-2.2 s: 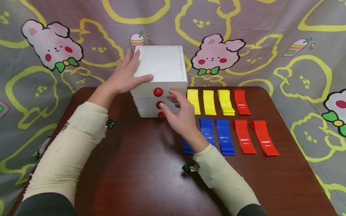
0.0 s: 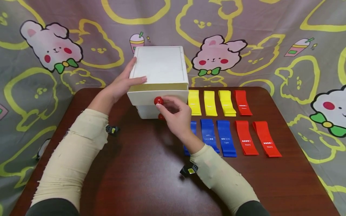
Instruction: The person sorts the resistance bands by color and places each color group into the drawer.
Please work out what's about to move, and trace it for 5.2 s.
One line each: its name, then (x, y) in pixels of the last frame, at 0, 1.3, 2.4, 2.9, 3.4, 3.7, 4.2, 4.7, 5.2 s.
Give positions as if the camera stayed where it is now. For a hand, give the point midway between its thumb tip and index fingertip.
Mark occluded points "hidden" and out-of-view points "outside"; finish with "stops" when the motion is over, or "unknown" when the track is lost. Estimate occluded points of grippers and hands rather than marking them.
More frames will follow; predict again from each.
white drawer with red knob: (158, 97) (158, 118) (158, 123) stops
right hand: (159, 101) (159, 127) (186, 136) (195, 127) (193, 120) (192, 118) (190, 120) (192, 122) (192, 123)

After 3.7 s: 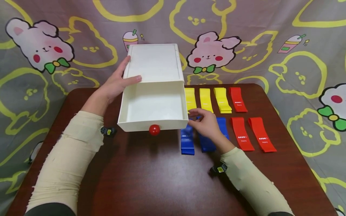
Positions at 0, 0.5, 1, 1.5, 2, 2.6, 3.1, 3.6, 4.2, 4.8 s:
blue resistance band: (187, 137) (187, 137) (187, 137) (187, 137) (188, 137) (189, 136) (192, 129) (199, 120) (208, 106) (214, 88)
right hand: (188, 117) (187, 118) (188, 120) (188, 122) (188, 122) (192, 121) (198, 117) (204, 110) (217, 95) (227, 74)

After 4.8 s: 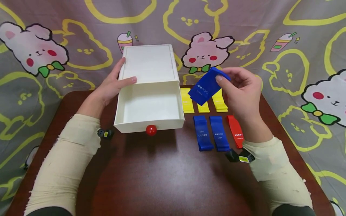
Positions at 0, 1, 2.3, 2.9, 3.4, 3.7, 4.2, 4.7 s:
blue resistance band: (207, 87) (151, 99) (150, 106) (153, 106) (156, 106) stops
right hand: (220, 73) (156, 83) (150, 93) (157, 91) (161, 89) (164, 88) (173, 86) (186, 89)

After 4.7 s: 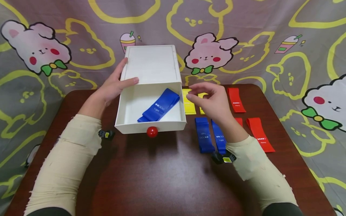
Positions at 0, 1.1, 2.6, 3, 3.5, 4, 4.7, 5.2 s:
blue resistance band: (204, 135) (204, 135) (204, 135) (205, 136) (205, 135) (206, 135) (206, 131) (207, 125)
right hand: (189, 91) (202, 111) (203, 122) (203, 121) (203, 122) (203, 123) (207, 119) (209, 114)

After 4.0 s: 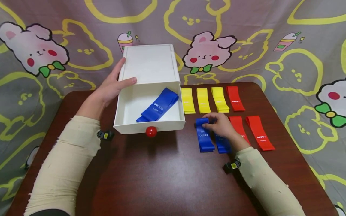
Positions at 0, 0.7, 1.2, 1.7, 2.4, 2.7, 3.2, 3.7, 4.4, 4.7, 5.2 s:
blue resistance band: (204, 134) (204, 130) (204, 124) (206, 114) (209, 99) (207, 90) (193, 71) (156, 89) (145, 103) (152, 102) (155, 102)
right hand: (203, 122) (206, 118) (208, 113) (211, 106) (215, 89) (215, 76) (201, 54) (157, 71) (146, 92) (156, 90) (165, 90)

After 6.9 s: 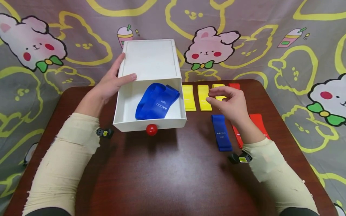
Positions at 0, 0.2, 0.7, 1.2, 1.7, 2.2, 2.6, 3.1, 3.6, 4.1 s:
blue resistance band: (221, 133) (221, 133) (221, 133) (221, 133) (224, 134) (225, 135) (225, 133) (225, 125) hidden (236, 98)
right hand: (209, 94) (211, 99) (217, 107) (220, 113) (220, 116) (220, 118) (223, 115) (225, 109) (229, 102) (236, 84)

